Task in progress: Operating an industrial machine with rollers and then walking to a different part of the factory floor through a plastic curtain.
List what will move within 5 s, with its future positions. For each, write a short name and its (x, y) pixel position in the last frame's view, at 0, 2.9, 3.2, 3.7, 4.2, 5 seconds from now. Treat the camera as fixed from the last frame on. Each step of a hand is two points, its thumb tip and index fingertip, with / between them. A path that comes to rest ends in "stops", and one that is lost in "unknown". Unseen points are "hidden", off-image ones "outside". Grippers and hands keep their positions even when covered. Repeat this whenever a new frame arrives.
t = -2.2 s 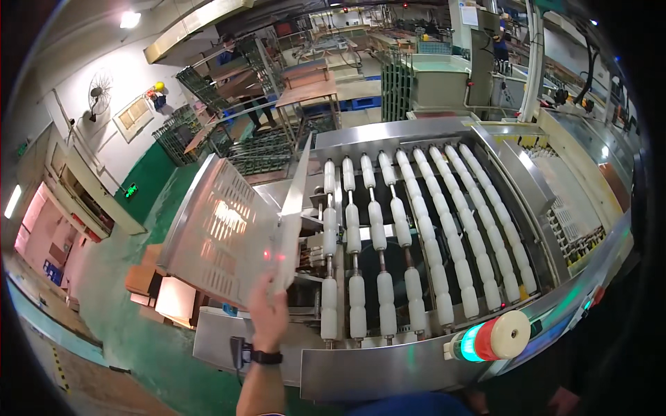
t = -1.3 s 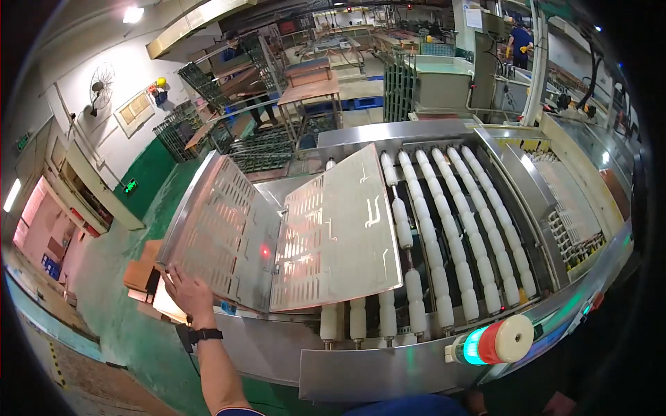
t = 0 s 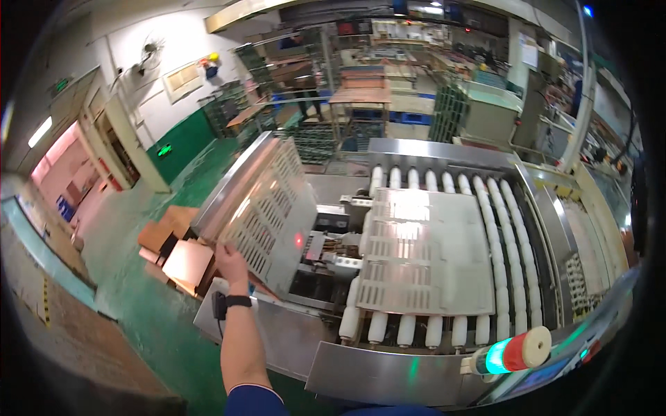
left hand: (228, 242)/(228, 244) (414, 224)/(411, 214) (415, 223)/(413, 214) (388, 224)/(386, 214) (391, 227)/(390, 218) (422, 224)/(421, 216)

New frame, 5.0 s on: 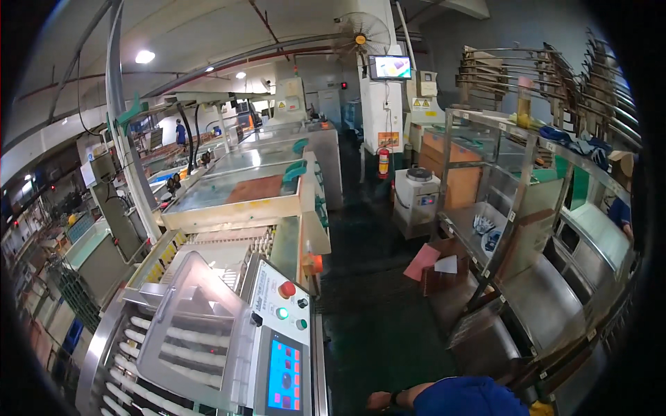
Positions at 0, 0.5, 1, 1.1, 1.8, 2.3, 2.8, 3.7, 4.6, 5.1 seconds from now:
right hand: (368, 410)/(373, 410) (380, 408)/(379, 407) (383, 391)/(381, 390) (384, 390)/(381, 391) (384, 391)/(382, 390) (383, 393)/(381, 392) (379, 394)/(377, 394) (377, 391)/(376, 390) (373, 390)/(371, 389) (372, 390)/(370, 388)

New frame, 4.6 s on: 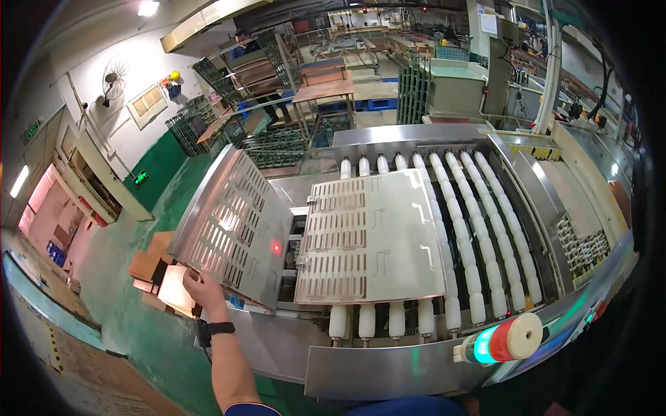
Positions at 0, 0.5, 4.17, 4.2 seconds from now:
left hand: (199, 272)/(189, 269) (205, 272)/(195, 268) (291, 243)/(290, 239) (289, 243)/(289, 239)
right hand: (459, 402)/(460, 399) (460, 401)/(462, 399) (437, 406)/(434, 413) (438, 406)/(434, 413)

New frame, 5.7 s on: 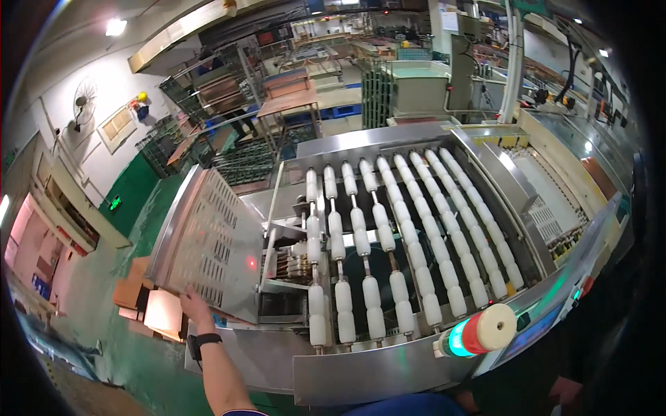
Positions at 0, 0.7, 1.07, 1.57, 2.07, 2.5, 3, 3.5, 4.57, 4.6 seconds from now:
left hand: (187, 286)/(190, 287) (189, 286)/(193, 290) (186, 288)/(192, 288) (186, 289)/(194, 288) (188, 290)/(192, 288) (185, 286)/(191, 287) (269, 286)/(277, 282) (431, 367)/(413, 358) unknown

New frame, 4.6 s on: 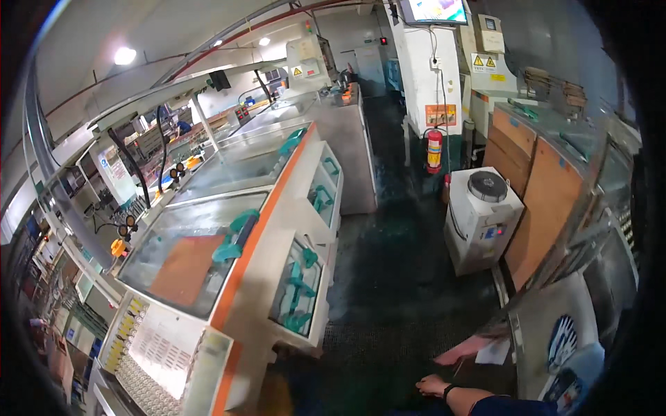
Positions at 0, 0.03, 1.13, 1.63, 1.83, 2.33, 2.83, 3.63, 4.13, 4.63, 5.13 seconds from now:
right hand: (416, 384)/(420, 390) (417, 381)/(421, 386) (434, 118)/(433, 121) (383, 99)/(383, 101) (376, 94)/(376, 95) (355, 82)/(355, 83) (343, 83)/(343, 81) (351, 79)/(353, 80) (350, 84)/(346, 81) (349, 81)/(350, 81) (339, 84)/(341, 82)

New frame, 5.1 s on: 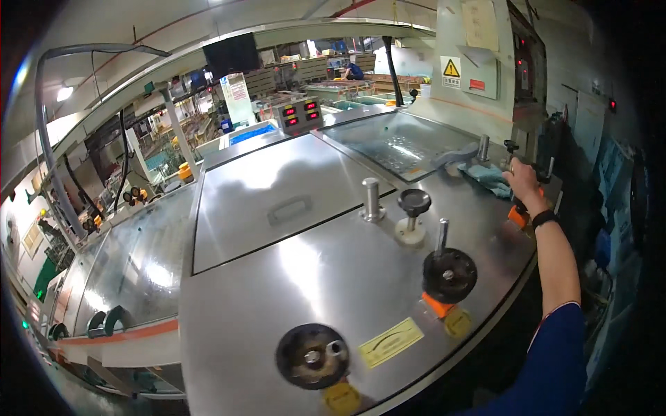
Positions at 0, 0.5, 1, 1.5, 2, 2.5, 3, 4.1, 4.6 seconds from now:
black handwheel with metal crank: (520, 198) (509, 218) (457, 286) hidden hidden hidden hidden hidden hidden
black handwheel with metal crank: (312, 356) (312, 356) (326, 351) (207, 377) hidden hidden hidden hidden hidden
right hand: (506, 173)/(515, 170) (504, 181)/(510, 162) (353, 333)/(364, 319) (212, 387)/(206, 377) (83, 374)/(83, 373) unknown

